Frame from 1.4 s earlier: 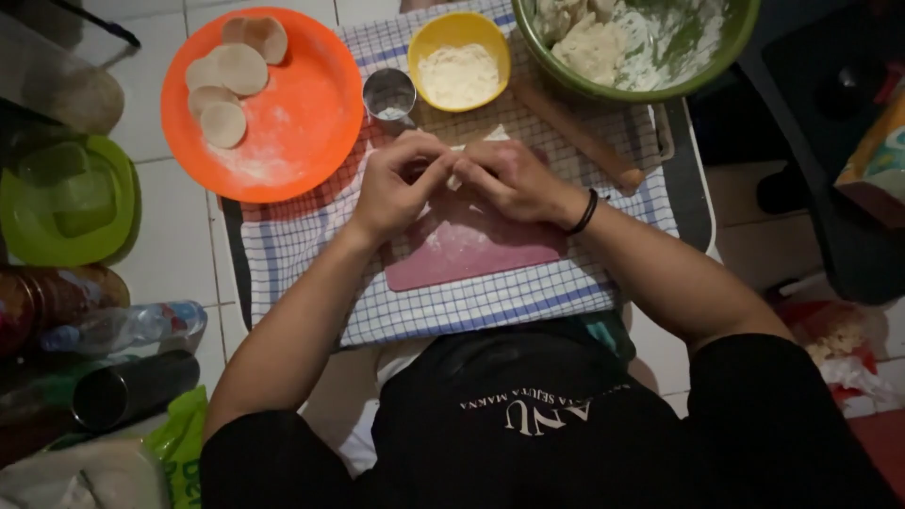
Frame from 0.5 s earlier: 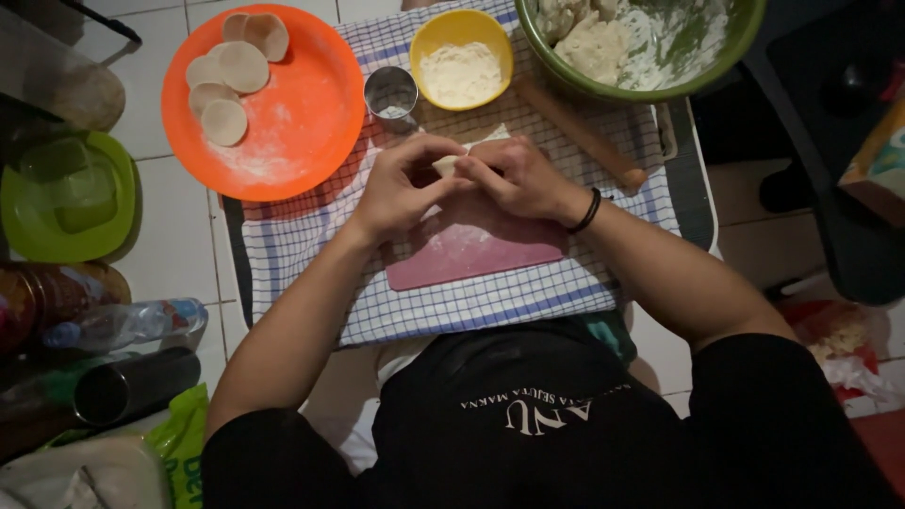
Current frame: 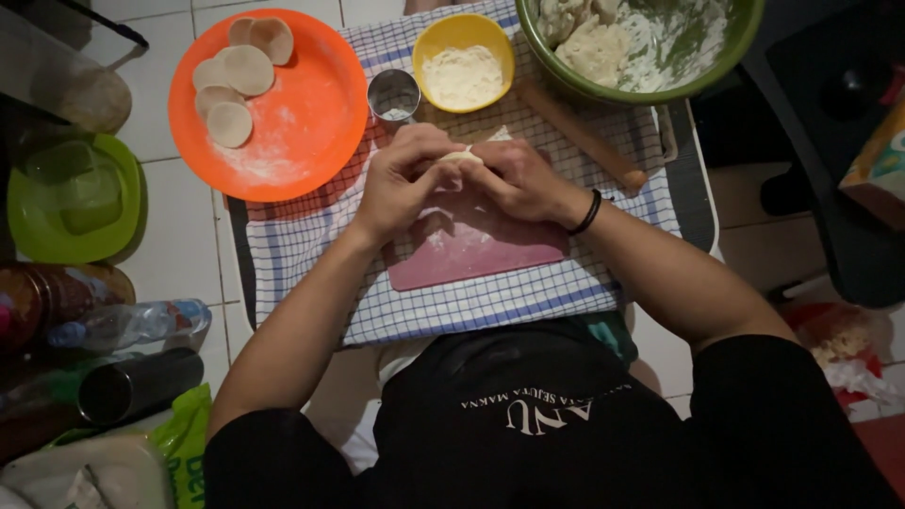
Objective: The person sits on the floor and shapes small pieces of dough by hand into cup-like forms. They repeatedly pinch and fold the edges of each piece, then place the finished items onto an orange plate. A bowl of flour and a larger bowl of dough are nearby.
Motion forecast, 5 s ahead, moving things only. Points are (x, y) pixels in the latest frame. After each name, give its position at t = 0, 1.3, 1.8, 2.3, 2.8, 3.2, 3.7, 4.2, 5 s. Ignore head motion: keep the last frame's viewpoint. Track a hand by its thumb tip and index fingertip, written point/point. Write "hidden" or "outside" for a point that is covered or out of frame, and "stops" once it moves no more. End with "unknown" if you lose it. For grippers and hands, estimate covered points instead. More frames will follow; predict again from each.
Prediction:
left hand: (460, 167)/(461, 145) (459, 161)/(470, 153) (447, 151)/(447, 133) (454, 155)/(452, 142) (451, 158)/(450, 139) (461, 168)/(461, 151) (461, 173)/(461, 167) (460, 167)/(461, 162) (457, 162)/(459, 163)
right hand: (460, 159)/(481, 183) (462, 158)/(475, 187) (458, 164)/(468, 174) (461, 162)/(462, 170) (455, 170)/(448, 165) (469, 177)/(466, 183) (450, 189)/(472, 195) (453, 187)/(475, 197) (455, 177)/(480, 196)

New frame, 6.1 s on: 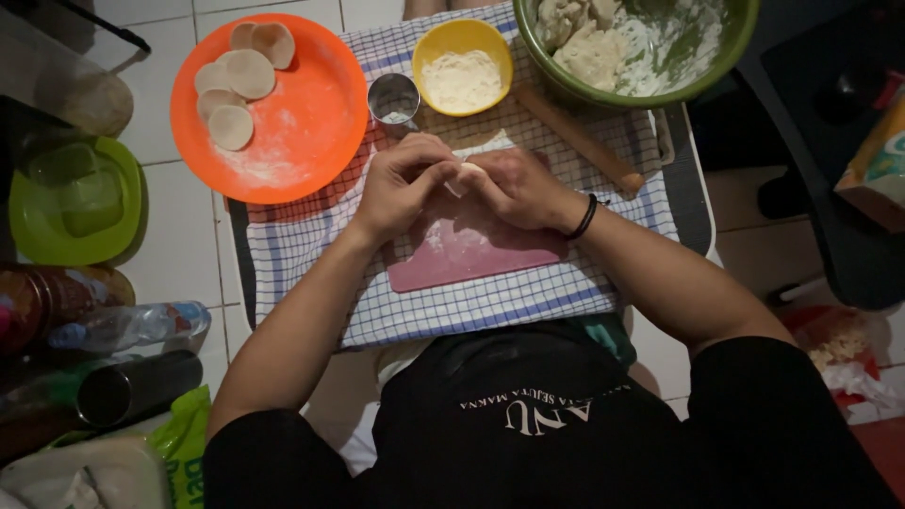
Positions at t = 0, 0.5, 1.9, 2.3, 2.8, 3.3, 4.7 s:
left hand: (456, 166)/(458, 166) (457, 165)/(458, 163) (466, 189)/(463, 165) (462, 179)/(456, 142) (455, 169)/(450, 144) (450, 163)/(441, 150) (454, 166)/(454, 164)
right hand: (463, 167)/(474, 192) (450, 178)/(475, 192) (471, 172)/(487, 200) (465, 172)/(487, 194) (451, 180)/(480, 190) (455, 181)/(464, 187) (451, 196)/(468, 202)

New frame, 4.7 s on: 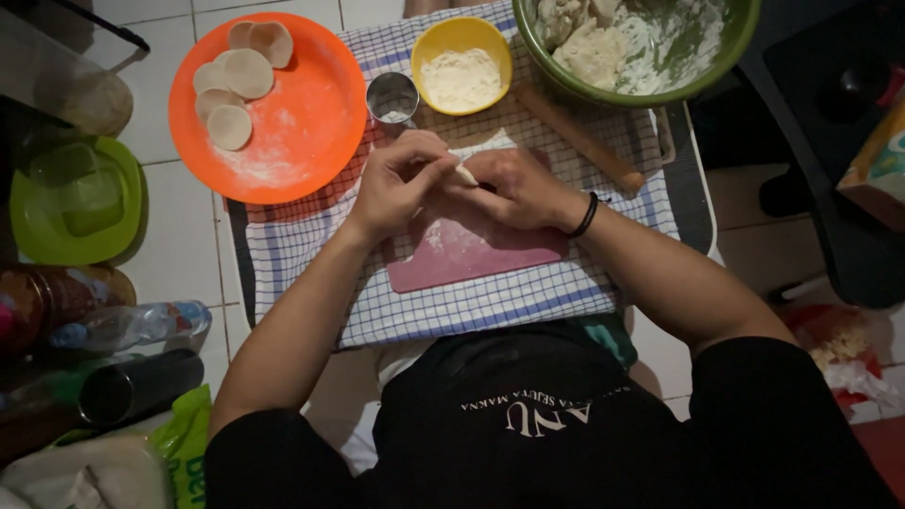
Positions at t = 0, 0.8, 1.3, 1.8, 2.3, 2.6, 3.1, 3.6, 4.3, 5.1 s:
right hand: (450, 194)/(467, 199) (454, 191)/(478, 195) (457, 182)/(468, 184) (458, 170)/(464, 177) (460, 184)/(471, 192) (454, 182)/(470, 192) (456, 181)/(476, 187) (453, 194)/(473, 193) (455, 184)/(471, 192) (461, 161)/(478, 185)

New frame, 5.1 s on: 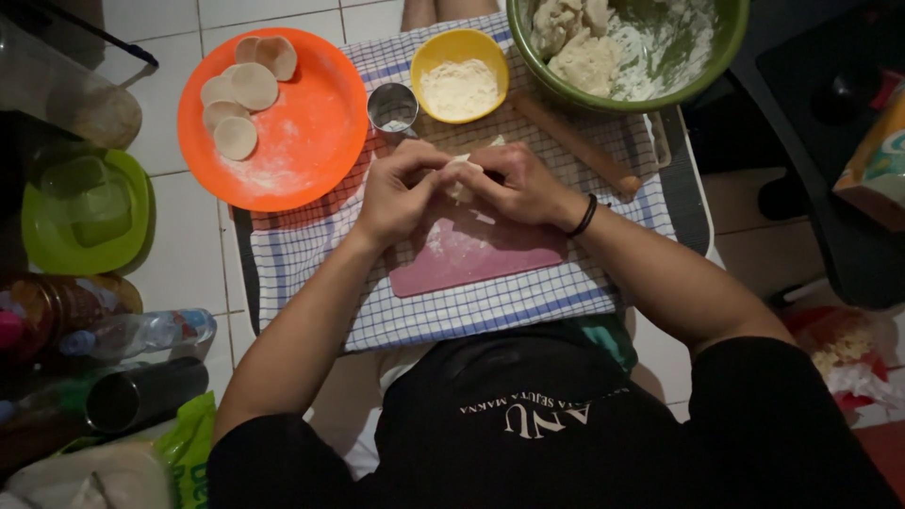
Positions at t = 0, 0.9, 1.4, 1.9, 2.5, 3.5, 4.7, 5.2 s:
left hand: (454, 170)/(455, 158) (446, 153)/(440, 133) (440, 150)/(441, 135) (434, 151)/(436, 146) (448, 158)/(449, 153) (455, 170)/(456, 167) (448, 157)/(447, 140) (456, 169)/(453, 152)
right hand: (460, 168)/(477, 192) (461, 156)/(471, 189) (460, 162)/(473, 190) (455, 171)/(471, 188) (462, 161)/(477, 184) (452, 188)/(467, 194) (444, 184)/(460, 190) (449, 191)/(467, 195)

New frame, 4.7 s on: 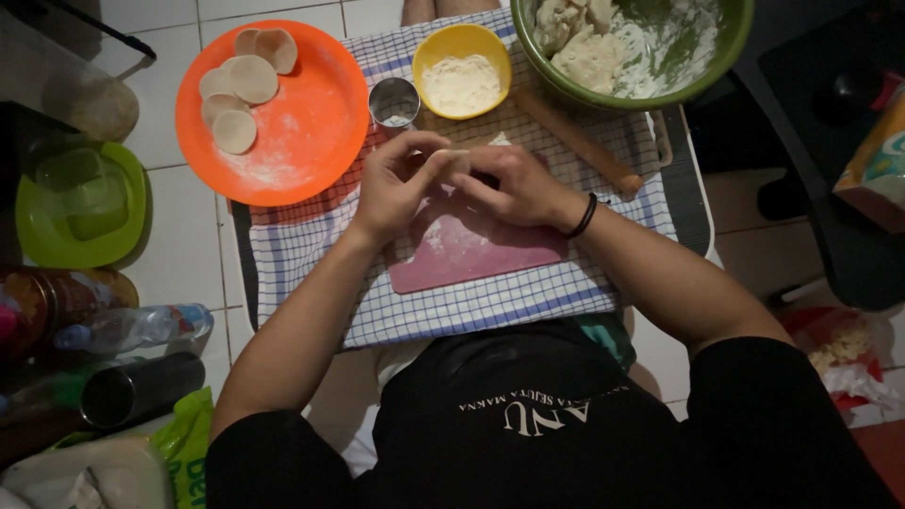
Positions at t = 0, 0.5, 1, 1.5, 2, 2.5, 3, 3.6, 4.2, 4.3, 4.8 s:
left hand: (449, 152)/(449, 136) (458, 164)/(455, 147) (457, 166)/(457, 158) (454, 148)/(451, 158) (459, 168)/(452, 170) (458, 163)/(458, 148) (443, 151)/(445, 155) (451, 151)/(453, 138) (457, 160)/(454, 153) (456, 159)/(453, 153) (456, 164)/(457, 142)

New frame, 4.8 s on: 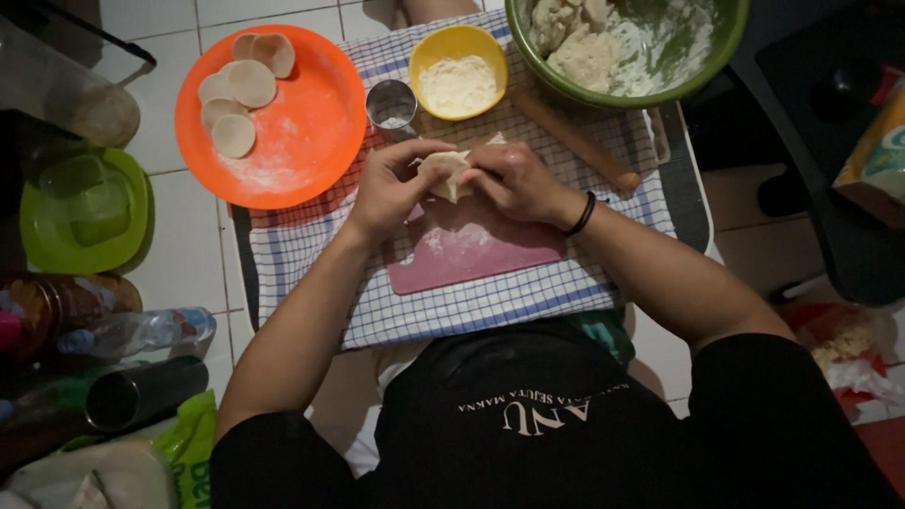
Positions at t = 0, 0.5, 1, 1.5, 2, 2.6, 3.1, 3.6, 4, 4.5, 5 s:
small pale dough disc: (444, 174) (444, 171) (449, 183) (450, 166) (447, 190) (439, 166) (442, 172) (436, 170) (437, 145) (452, 169) (459, 167)
left hand: (453, 166)/(453, 144) (451, 166)/(447, 163) (453, 173)/(451, 174) (450, 158)/(450, 148) (453, 172)/(452, 170) (447, 169)/(441, 149) (454, 179)/(444, 169) (451, 174)/(440, 176) (442, 146)/(439, 127) (456, 178)/(450, 162) (456, 173)/(450, 175)
right hand: (458, 174)/(469, 184) (448, 190)/(457, 185) (455, 192)/(472, 196) (450, 179)/(465, 183) (453, 180)/(475, 199) (448, 191)/(464, 190) (449, 193)/(464, 192) (455, 195)/(459, 187) (449, 166)/(450, 162) (449, 193)/(461, 192) (447, 190)/(467, 196)

